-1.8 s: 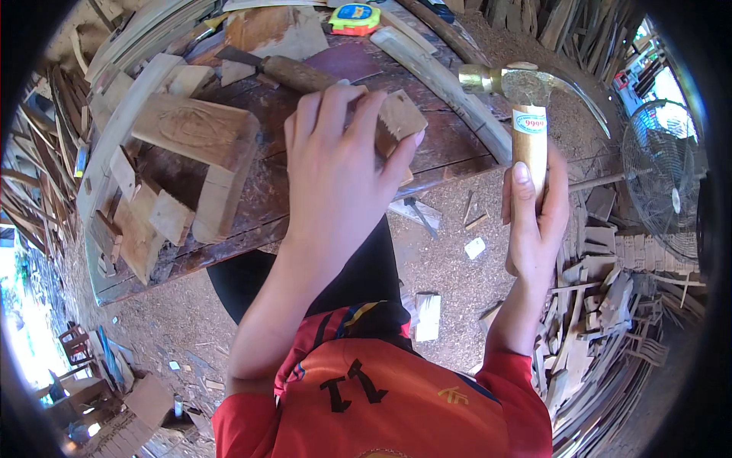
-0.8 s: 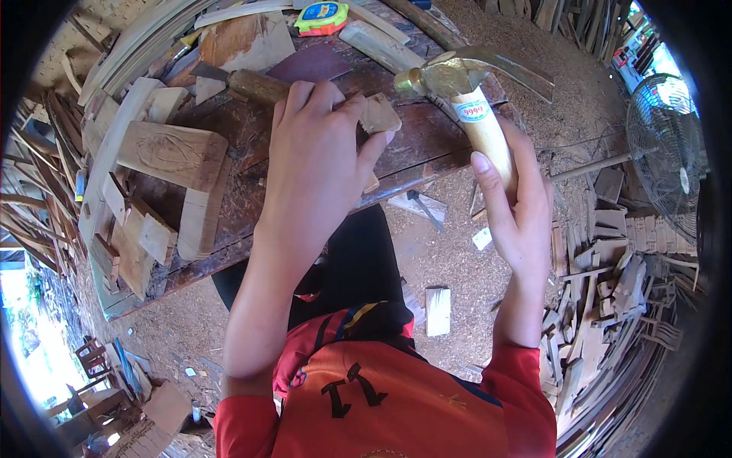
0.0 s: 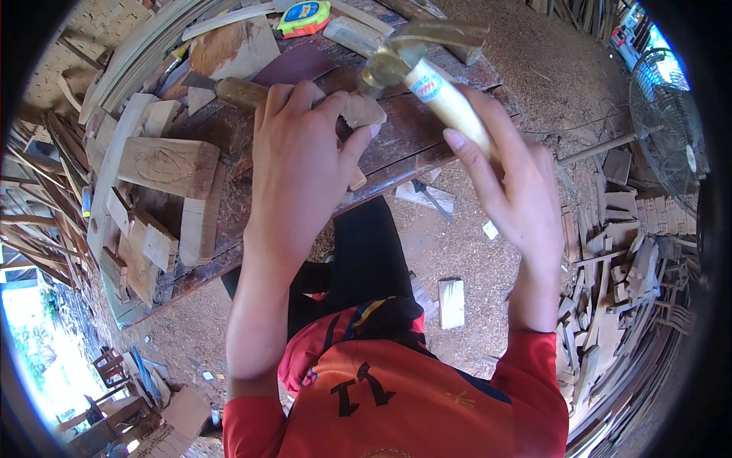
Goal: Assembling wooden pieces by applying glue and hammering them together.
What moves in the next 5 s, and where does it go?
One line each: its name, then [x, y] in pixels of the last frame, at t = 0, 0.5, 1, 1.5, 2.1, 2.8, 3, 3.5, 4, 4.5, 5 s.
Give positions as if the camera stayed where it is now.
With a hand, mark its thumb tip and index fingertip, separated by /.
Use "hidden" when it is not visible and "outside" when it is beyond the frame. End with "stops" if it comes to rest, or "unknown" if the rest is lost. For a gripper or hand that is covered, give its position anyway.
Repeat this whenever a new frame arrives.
claw hammer with wooden handle: [432, 89] [455, 36] [450, 44] [411, 78] [460, 63] [506, 104] [436, 105] [325, 164] [324, 175] [321, 176] [307, 189]
small square wooden block: [359, 113] [360, 109] [363, 110] [363, 110] [356, 110] [138, 330] [136, 333] [149, 311] [153, 306] [151, 308] [157, 312]
left hand: [370, 130]/[348, 98] [374, 129]/[347, 100] [374, 129]/[350, 101] [375, 128]/[353, 102] [378, 127]/[355, 102] [133, 374]/[136, 292] [131, 365]/[127, 317] [152, 331]/[153, 304] [164, 318]/[143, 297] [165, 320]/[139, 302] [173, 322]/[142, 305]
right hand: [457, 138]/[465, 94] [481, 88]/[488, 41] [470, 100]/[480, 53] [458, 111]/[462, 68] [476, 111]/[481, 73] [508, 144]/[504, 109] [439, 156]/[441, 109] [330, 214]/[337, 154] [325, 226]/[337, 169] [328, 225]/[336, 172] [319, 236]/[321, 179]

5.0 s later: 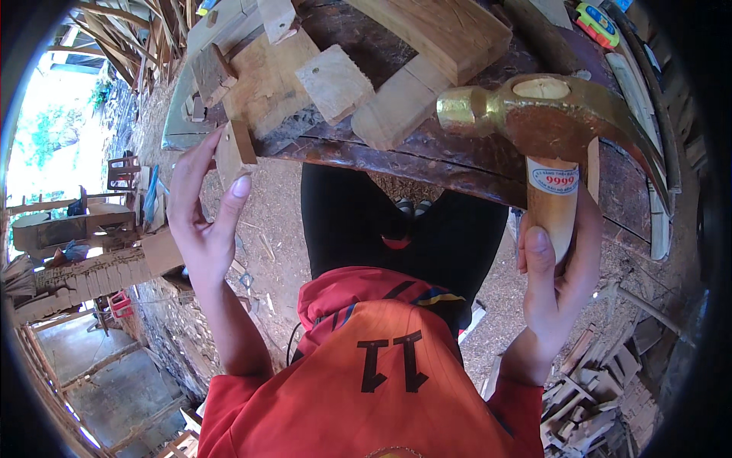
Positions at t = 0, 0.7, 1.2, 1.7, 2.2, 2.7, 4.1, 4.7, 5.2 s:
claw hammer with wooden handle: [554, 174] [304, 102] [350, 4] [354, 70] [339, 117] [343, 113] [400, 85] [648, 171] [632, 130]
small square wooden block: [236, 155] [254, 150] [266, 147] [266, 148] [263, 151] [266, 152] [273, 146] [257, 157] [288, 162]
left hand: [249, 179]/[220, 134] [266, 181]/[234, 132] [274, 182]/[242, 126] [274, 185]/[242, 130] [272, 183]/[240, 133] [275, 185]/[244, 132] [283, 183]/[252, 127] [287, 185]/[227, 122] [287, 192]/[239, 139]
right hand: [538, 229]/[563, 175] [315, 192]/[311, 77] [329, 141]/outside [361, 154]/[341, 41] [365, 190]/[345, 96] [365, 179]/[340, 90] [412, 160]/[411, 43] [653, 217]/[660, 206] [652, 158]/[659, 148]

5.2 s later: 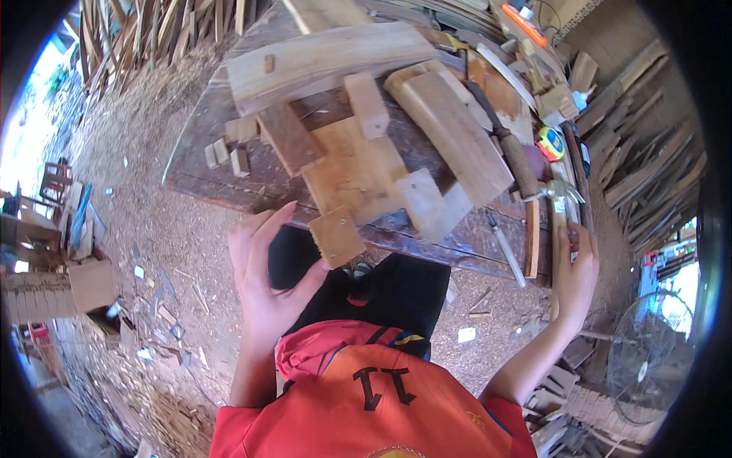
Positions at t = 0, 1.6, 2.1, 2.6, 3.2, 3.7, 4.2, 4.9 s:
claw hammer with wooden handle: [560, 214] [556, 232] stops
small square wooden block: [336, 237] hidden hidden [443, 264] [448, 213] hidden hidden hidden
wide wooden body with attached legs: [352, 169] [508, 178] [517, 187] [372, 186] [380, 148] [314, 42] outside outside
left hand: [324, 261]/[292, 207] [432, 275]/[433, 119] [517, 251]/[507, 155] [311, 183]/[367, 133] [362, 147]/[365, 112] [301, 27]/[319, 42] outside outside
right hand: [573, 232]/[579, 224] [580, 268]/[521, 78] [600, 258]/[522, 82] [430, 238]/[416, 68] [472, 258]/[476, 167] [478, 8]/[462, 4] outside outside

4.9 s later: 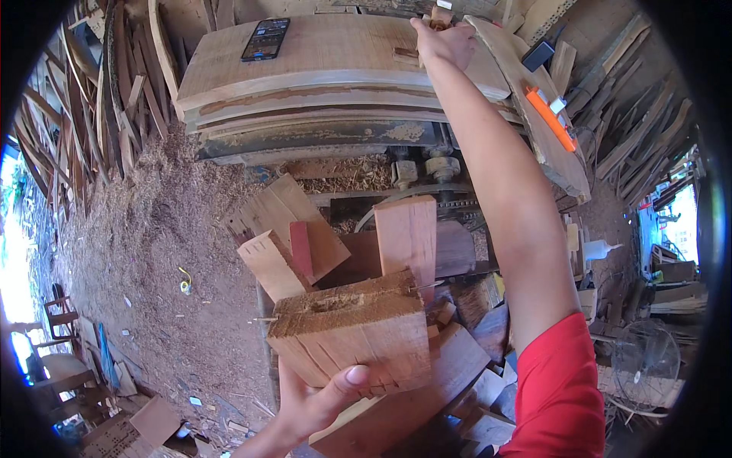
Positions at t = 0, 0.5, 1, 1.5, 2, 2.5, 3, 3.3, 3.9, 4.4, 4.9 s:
wide wooden body with attached legs: [352, 332] [346, 359] [341, 397] outside outside [493, 457] [494, 452] [497, 452] [504, 453] stops
narrow reddish wooden piece with pale tabs: [439, 19] [444, 33] [544, 118] [601, 356] outside outside outside outside [552, 455] outside outside
left hand: [365, 369]/[343, 320] [362, 400]/[338, 346] [352, 447]/[303, 385] outside outside outside/[490, 440] outside/[491, 437] outside/[496, 437] outside/[502, 437] stops
right hand: [417, 22]/[465, 31] [439, 20]/[458, 25] [573, 104]/[547, 84] [619, 377]/[628, 296] outside [555, 443]/[584, 457] [555, 429]/[566, 455] [552, 426]/[561, 452] [548, 424]/[549, 444] [546, 429]/[545, 449] [544, 429]/[542, 452]

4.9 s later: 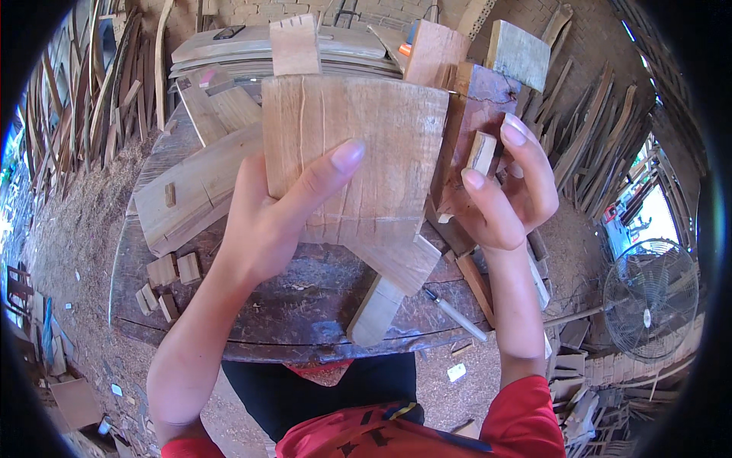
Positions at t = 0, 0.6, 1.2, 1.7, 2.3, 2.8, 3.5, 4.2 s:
wide wooden body with attached legs: [352, 158] [351, 167] [336, 154] [349, 157] [357, 161] stops
narrow reddish wooden piece with pale tabs: [478, 140] [476, 142] [447, 124] [456, 145] [469, 162] [480, 158] [489, 163] [494, 151]
left hand: [360, 147]/[350, 144] [346, 141]/[351, 143] [340, 139]/[333, 140] [361, 165]/[340, 151] [365, 200]/[334, 142] [370, 203]/[340, 144] [370, 210]/[341, 150] [368, 210]/[338, 150]
right hand: [449, 164]/[463, 170] [463, 154]/[500, 136] [502, 133]/[485, 93] [488, 131]/[472, 117] [493, 149]/[479, 128] [496, 160]/[488, 116] [494, 171]/[505, 112] [493, 177]/[506, 115]

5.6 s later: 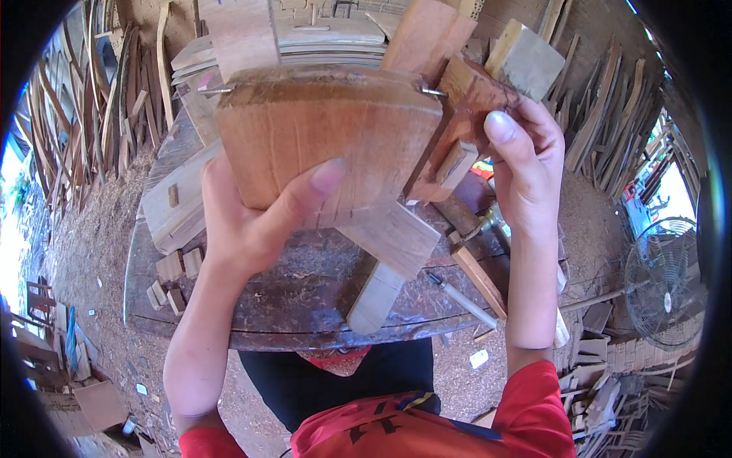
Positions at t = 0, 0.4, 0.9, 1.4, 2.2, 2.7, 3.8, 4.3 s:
small square wooden block: hidden hidden hidden [249, 252] [210, 241] [249, 207] [235, 217] [232, 188]
wide wooden body with attached legs: [326, 143] [272, 117] [213, 131] [169, 184] [154, 160] [197, 140] [195, 148] [200, 159]
narrow reddish wooden piece with pale tabs: [469, 126] [410, 79] [332, 89] [104, 189] [84, 164] [138, 115] [125, 139] [136, 142]
left hand: [337, 172]/[312, 145] [272, 113]/[267, 104] [144, 118]/[207, 67] [160, 136]/[187, 162] [166, 114]/[176, 159] [200, 117]/[213, 145] [198, 112]/[227, 128] [234, 123]/[258, 122]
right hand: [489, 122]/[473, 87] [544, 84]/[482, 52] [481, 88]/[454, 87] [449, 112]/[443, 119] [428, 127]/[430, 104] [340, 290]/[308, 227] [269, 244]/[208, 205] [265, 241]/[204, 163]

